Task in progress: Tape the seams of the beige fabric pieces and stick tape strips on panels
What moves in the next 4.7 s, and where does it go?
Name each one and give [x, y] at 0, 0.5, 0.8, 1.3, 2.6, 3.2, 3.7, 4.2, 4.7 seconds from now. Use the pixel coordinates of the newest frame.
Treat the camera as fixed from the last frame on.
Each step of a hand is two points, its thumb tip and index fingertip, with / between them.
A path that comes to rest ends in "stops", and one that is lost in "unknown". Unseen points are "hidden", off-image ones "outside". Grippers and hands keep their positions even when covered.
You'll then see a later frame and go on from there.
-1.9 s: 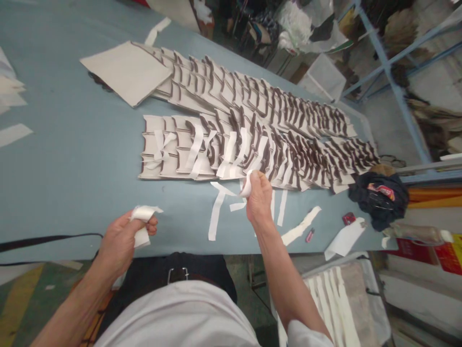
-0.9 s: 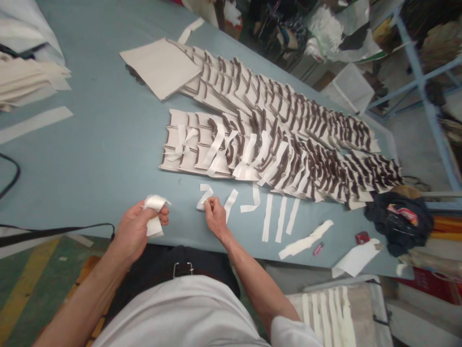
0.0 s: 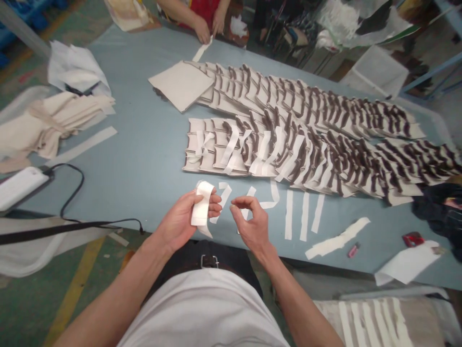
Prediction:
bundle of white tape strips: [202, 202] [212, 206] [213, 209] [209, 217] [254, 229] [230, 228] [199, 204] [183, 208] [186, 203]
white tape strip: hidden hidden hidden [219, 208] [302, 186] [342, 194] [276, 193] [258, 178] [249, 178]
left hand: [209, 197]/[215, 194] [217, 201]/[224, 195] [219, 206]/[225, 200] [216, 204]/[224, 210] [234, 243]/[230, 256] [235, 236]/[229, 251] [205, 201]/[206, 208] [188, 203]/[190, 210] [191, 198]/[194, 206]
right hand: [232, 206]/[235, 205] [213, 221]/[213, 214] [217, 218]/[214, 219] [226, 209]/[224, 214] [325, 166]/[322, 173] [380, 168]/[379, 183] [299, 168]/[296, 179] [275, 160]/[268, 168] [274, 159]/[269, 165]

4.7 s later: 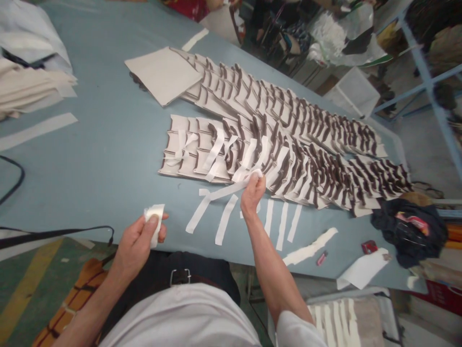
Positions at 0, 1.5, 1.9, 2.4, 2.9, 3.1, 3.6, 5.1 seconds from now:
bundle of white tape strips: [154, 220] [168, 220] [169, 219] [168, 217] [138, 225] [127, 230] [118, 226] [157, 218]
white tape strip: [230, 190] [240, 191] [243, 190] [245, 186] [210, 171] [195, 173] [176, 194] [151, 203]
left hand: [159, 216]/[165, 220] [177, 216]/[176, 222] [177, 215]/[178, 220] [176, 214]/[176, 220] [144, 217]/[152, 222] [133, 220]/[142, 225] [124, 218]/[134, 223] [163, 207]/[171, 206]
right hand: [257, 173]/[251, 178] [264, 182]/[260, 183] [267, 181]/[262, 182] [263, 178]/[257, 180] [218, 168]/[215, 170] [202, 173]/[200, 173] [171, 203]/[170, 203] [164, 229]/[160, 232]

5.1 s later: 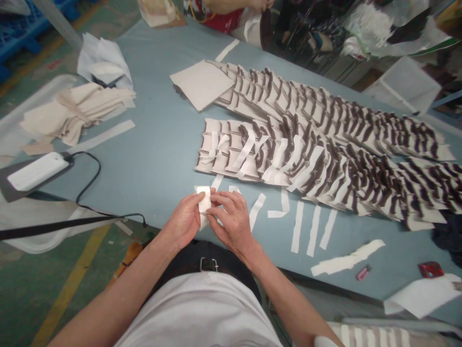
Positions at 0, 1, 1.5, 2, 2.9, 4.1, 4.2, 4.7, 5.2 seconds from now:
bundle of white tape strips: [204, 202] [205, 215] [201, 221] [175, 227] [179, 200] [180, 207] [179, 207] [177, 212] [164, 224]
white tape strip: [216, 182] [216, 182] [216, 182] [216, 182] [178, 170] [177, 175] [177, 175] [177, 175] [181, 177]
white tape strip: hidden [250, 177] [270, 163] [303, 91] [349, 167] [179, 190] stops
left hand: [209, 194]/[214, 194] [207, 216]/[209, 224] [198, 226]/[198, 239] [180, 219]/[182, 224] [186, 194]/[186, 200] [184, 204]/[186, 207] [184, 205]/[186, 206] [181, 206]/[184, 213] [166, 219]/[170, 232]
right hand: [209, 212]/[206, 215] [272, 162]/[267, 169] [320, 128]/[315, 142] [344, 84]/[333, 105] [338, 183]/[323, 186] [206, 205]/[204, 213] [209, 204]/[207, 209] [192, 196]/[190, 202] [169, 184]/[170, 185]

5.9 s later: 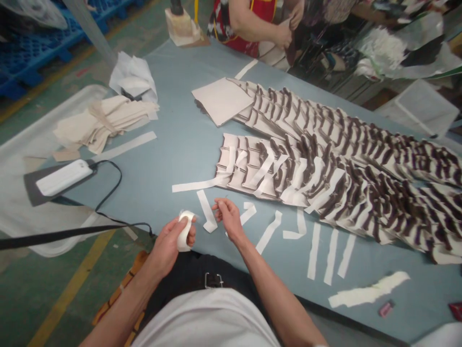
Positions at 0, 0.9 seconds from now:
bundle of white tape strips: [186, 228] [228, 233]
left hand: [192, 218]/[193, 223] [224, 214]/[233, 211]
right hand: [218, 199]/[215, 202] [242, 253]/[232, 244]

